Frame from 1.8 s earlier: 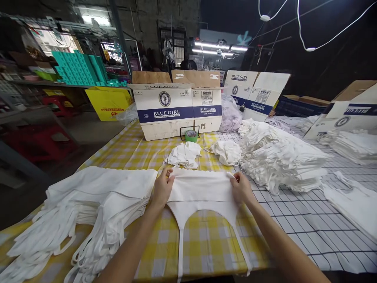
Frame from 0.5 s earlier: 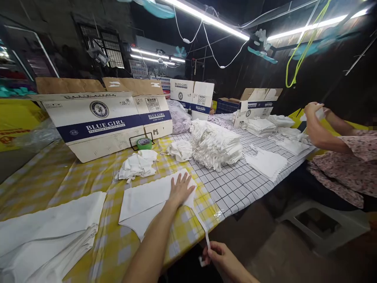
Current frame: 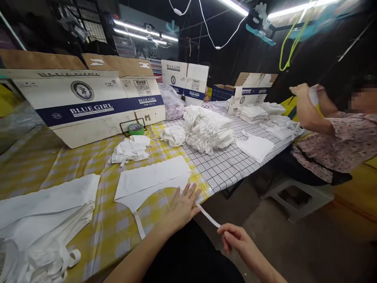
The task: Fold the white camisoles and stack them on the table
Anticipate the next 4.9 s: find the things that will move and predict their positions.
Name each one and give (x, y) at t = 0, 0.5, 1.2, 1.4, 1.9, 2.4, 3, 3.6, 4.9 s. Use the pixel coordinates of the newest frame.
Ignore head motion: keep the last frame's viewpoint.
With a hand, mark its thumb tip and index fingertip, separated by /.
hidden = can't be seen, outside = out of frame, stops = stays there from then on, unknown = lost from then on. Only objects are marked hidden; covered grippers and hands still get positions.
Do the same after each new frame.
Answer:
white camisole: (155, 182) (154, 183) (153, 181) (152, 181) (149, 181) (149, 181) (149, 181) (145, 184) (149, 182)
left hand: (196, 205)/(199, 188) (198, 213)/(208, 197) (205, 212)/(212, 214) (200, 208)/(204, 212) (188, 202)/(191, 199) (185, 201)/(189, 197) (184, 204)/(190, 197) (175, 193)/(178, 198) (169, 178)/(171, 180)
right hand: (226, 233)/(220, 236) (228, 228)/(220, 217) (213, 220)/(213, 231) (210, 213)/(213, 223) (193, 204)/(191, 197) (191, 204)/(190, 204) (190, 201)/(189, 208) (177, 194)/(179, 195) (170, 175)/(169, 178)

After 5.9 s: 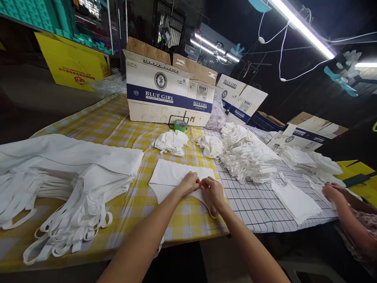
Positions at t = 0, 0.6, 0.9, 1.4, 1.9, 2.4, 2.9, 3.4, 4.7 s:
white camisole: (178, 178) (180, 177) (182, 178) (189, 180) (186, 182) (188, 175) (191, 179) (191, 180) (193, 178)
left hand: (200, 184)/(199, 185) (200, 185)/(200, 186) (198, 192)/(201, 188) (174, 179)/(177, 170) (161, 169)/(156, 165) (163, 168)/(160, 164) (168, 186)/(170, 172) (176, 210)/(180, 192) (186, 199)/(195, 208)
right hand: (203, 182)/(201, 185) (206, 185)/(205, 189) (207, 195)/(207, 195) (220, 225)/(219, 234) (220, 180)/(220, 184) (216, 172)/(216, 169) (197, 260)/(190, 253) outside (186, 200)/(184, 200)

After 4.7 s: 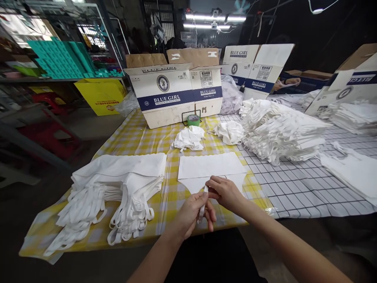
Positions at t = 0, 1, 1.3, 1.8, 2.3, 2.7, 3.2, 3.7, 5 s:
left hand: (207, 191)/(219, 199) (199, 177)/(199, 178) (197, 174)/(199, 175) (197, 171)/(195, 177) (198, 173)/(196, 175) (198, 176)/(197, 175) (199, 176)/(199, 174) (197, 176)/(199, 176) (189, 155)/(186, 157)
right hand: (209, 191)/(208, 191) (208, 172)/(204, 172) (203, 172)/(203, 173) (198, 171)/(197, 172) (202, 172)/(199, 173) (201, 173)/(198, 173) (201, 173)/(200, 173) (200, 181)/(196, 181) (241, 155)/(243, 155)

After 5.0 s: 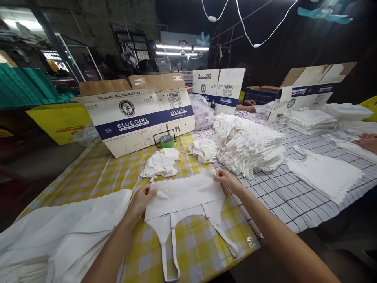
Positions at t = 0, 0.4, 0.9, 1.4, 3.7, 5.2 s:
white camisole: (185, 198) (177, 203) hidden (177, 230) (180, 221) hidden
left hand: (157, 190)/(154, 192) (126, 189)/(135, 180) outside/(51, 227) (141, 213)/(142, 220) (131, 259)/(142, 255) unknown
right hand: (215, 178)/(217, 178) (234, 164)/(228, 161) (256, 176)/(251, 179) (210, 194)/(217, 198) (231, 216)/(230, 214) unknown

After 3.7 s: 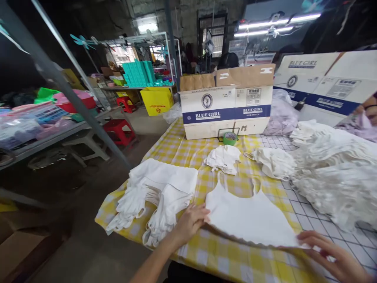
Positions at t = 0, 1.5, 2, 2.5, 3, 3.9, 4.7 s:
white camisole: (246, 219) (98, 223) (155, 174) (163, 172) (173, 171) stops
white camisole: (223, 160) (223, 160) (223, 160) (223, 160) (220, 158) (236, 216) (230, 207)
left hand: (205, 220)/(211, 222) (44, 205)/(50, 202) (143, 159)/(145, 158) (145, 158)/(144, 156) (192, 187)/(194, 175) (224, 191)/(230, 191) (209, 177)/(217, 179)
right hand: (305, 249)/(300, 245) (163, 249)/(176, 254) (190, 172)/(192, 177) (194, 171)/(196, 175) (225, 166)/(222, 169) (241, 203)/(237, 197) (266, 188)/(263, 189)

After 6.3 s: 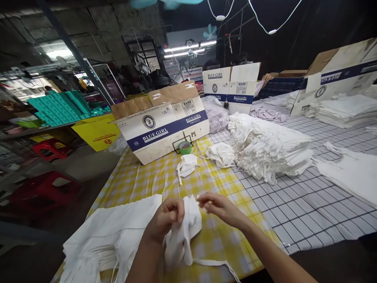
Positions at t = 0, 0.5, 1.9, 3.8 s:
white camisole: (184, 230) (169, 236) (171, 240) (212, 253)
left hand: (182, 218)/(178, 223) (127, 201)/(125, 205) (127, 205)/(127, 206) (137, 236)/(136, 217)
right hand: (206, 207)/(199, 205) (210, 213)/(210, 211) (207, 241)/(207, 234) (270, 187)/(266, 187)

